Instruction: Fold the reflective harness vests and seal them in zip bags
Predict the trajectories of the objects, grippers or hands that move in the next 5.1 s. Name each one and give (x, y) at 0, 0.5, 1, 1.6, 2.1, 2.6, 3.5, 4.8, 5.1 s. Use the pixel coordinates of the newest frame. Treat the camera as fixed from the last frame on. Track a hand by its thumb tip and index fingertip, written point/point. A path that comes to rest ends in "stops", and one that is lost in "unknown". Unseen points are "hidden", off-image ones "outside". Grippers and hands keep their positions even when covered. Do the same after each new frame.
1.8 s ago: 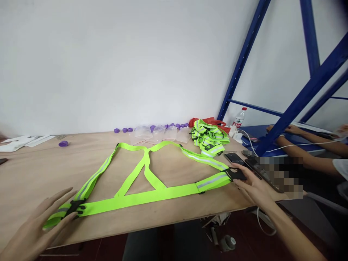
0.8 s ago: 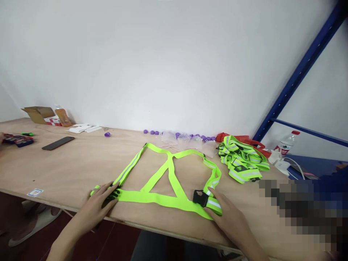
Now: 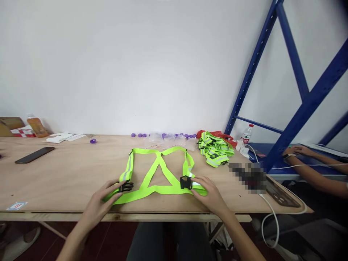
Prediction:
neon green reflective harness vest: (159, 175) (163, 178) (165, 177) (164, 180) (164, 177) (170, 176) (166, 175) (176, 171) (175, 171)
left hand: (122, 193)/(128, 182) (163, 194)/(165, 184) (169, 191)/(169, 178) (132, 208)/(138, 189) (135, 197)/(137, 183) (142, 187)/(141, 180) (137, 204)/(139, 190) (188, 192)/(190, 182) (186, 191)/(187, 187)
right hand: (193, 188)/(190, 180) (188, 192)/(185, 183) (182, 192)/(180, 182) (203, 192)/(199, 184) (204, 197)/(201, 187) (214, 175)/(209, 168) (182, 198)/(175, 187) (218, 198)/(211, 184) (220, 197)/(211, 187)

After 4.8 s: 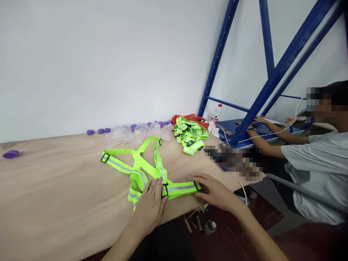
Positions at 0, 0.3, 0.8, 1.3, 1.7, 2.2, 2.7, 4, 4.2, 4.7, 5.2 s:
neon green reflective harness vest: (150, 173) (148, 173) (141, 172) (138, 171) (140, 174) (146, 191) (146, 191) (150, 195) (151, 189) (154, 183) (154, 199)
left hand: (166, 195)/(167, 182) (163, 195)/(164, 189) (169, 216)/(167, 199) (144, 210)/(152, 208) (142, 208)/(152, 201) (140, 235)/(150, 219) (144, 229)/(148, 219) (144, 229)/(147, 215) (143, 210)/(146, 211) (141, 196)/(148, 195) (145, 217)/(150, 210)
right hand: (197, 192)/(190, 178) (199, 191)/(190, 181) (147, 197)/(140, 184) (136, 194)/(128, 199) (152, 191)/(147, 189) (171, 219)/(159, 213) (166, 220)/(158, 211) (168, 226)/(160, 214) (165, 211)/(163, 207) (163, 192)/(161, 192) (170, 213)/(165, 203)

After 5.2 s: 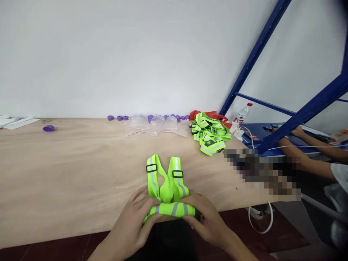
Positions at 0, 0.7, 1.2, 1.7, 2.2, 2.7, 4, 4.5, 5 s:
neon green reflective harness vest: (169, 194) (165, 195) (167, 200) (170, 189) (173, 186) (173, 188) (166, 185) (168, 190) (173, 182)
clear plastic zip bag: (139, 123) (139, 123) (139, 123) (139, 123) (139, 123) (139, 123) (140, 123) (154, 154) (148, 161)
left hand: (159, 211)/(164, 205) (147, 216)/(145, 192) (158, 219)/(166, 201) (160, 183)/(160, 182) (160, 176)/(161, 178) (164, 176)/(169, 176) (137, 122)/(140, 123) (149, 162)/(158, 156) (157, 189)/(173, 170)
right hand: (184, 212)/(179, 201) (178, 209)/(175, 192) (179, 217)/(172, 200) (179, 186)/(176, 186) (179, 176)/(177, 173) (168, 205)/(166, 174) (171, 193)/(159, 180) (173, 196)/(162, 181) (172, 186)/(168, 168)

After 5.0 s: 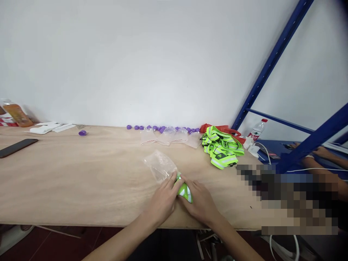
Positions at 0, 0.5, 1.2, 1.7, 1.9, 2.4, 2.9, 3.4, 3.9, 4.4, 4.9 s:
neon green reflective harness vest: (183, 190) (178, 185) (172, 188) (167, 183) (169, 183) (171, 181) (165, 181) (166, 170) (162, 170) (164, 170) (160, 169)
clear plastic zip bag: (160, 167) (158, 168) (151, 167) (154, 172) (153, 173) (159, 167) (151, 169) (156, 169) (159, 168) (160, 170) (158, 168)
left hand: (167, 196)/(184, 178) (162, 193)/(161, 191) (177, 185)/(176, 181) (174, 186)/(174, 182) (173, 183)/(173, 180) (174, 186)/(172, 175) (167, 178)/(162, 169) (176, 181)/(168, 171) (171, 179)/(170, 172) (174, 179)/(169, 170) (173, 178)/(168, 169)
right hand: (182, 195)/(178, 176) (180, 190)/(178, 174) (176, 194)/(176, 178) (175, 193)/(171, 177) (173, 192)/(178, 178) (180, 199)/(182, 186) (175, 196)/(177, 178) (176, 183)/(188, 175) (173, 194)/(173, 182) (179, 185)/(181, 183) (174, 180)/(175, 178)

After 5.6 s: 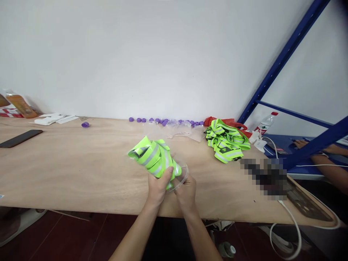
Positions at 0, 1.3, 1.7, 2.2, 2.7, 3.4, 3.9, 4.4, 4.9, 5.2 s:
neon green reflective harness vest: (156, 159) (157, 165) (182, 177) (173, 181) (174, 184) (174, 186) (175, 187) (175, 188) stops
clear plastic zip bag: (159, 162) (160, 169) (185, 178) (174, 178) (174, 181) (174, 183) (175, 185) (175, 186) stops
left hand: (173, 166)/(169, 156) (165, 175)/(165, 168) (157, 169)/(171, 182) (173, 163)/(173, 161) (172, 158)/(172, 161) (172, 160)/(173, 162) (173, 162)/(172, 165) (174, 163)/(173, 163) (174, 163)/(173, 164) (169, 164)/(171, 167)
right hand: (168, 173)/(168, 172) (189, 188)/(183, 180) (187, 183)/(180, 171) (183, 162)/(179, 161) (178, 164)/(177, 161) (181, 161)/(178, 163) (179, 162)/(179, 164) (176, 163)/(176, 165) stops

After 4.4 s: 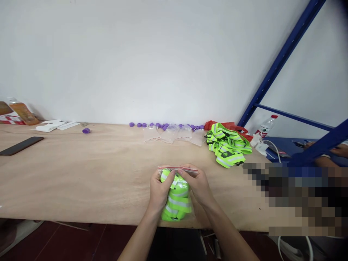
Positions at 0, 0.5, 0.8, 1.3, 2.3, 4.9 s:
neon green reflective harness vest: (177, 196) (177, 196) (177, 198) (178, 198) (177, 200) (133, 137)
clear plastic zip bag: (177, 194) (177, 194) (177, 195) (178, 196) (177, 198) (134, 138)
left hand: (176, 170)/(174, 170) (176, 170)/(174, 170) (170, 170)/(172, 174) (173, 171)/(174, 173) (171, 171)/(173, 173) (130, 147)/(132, 140)

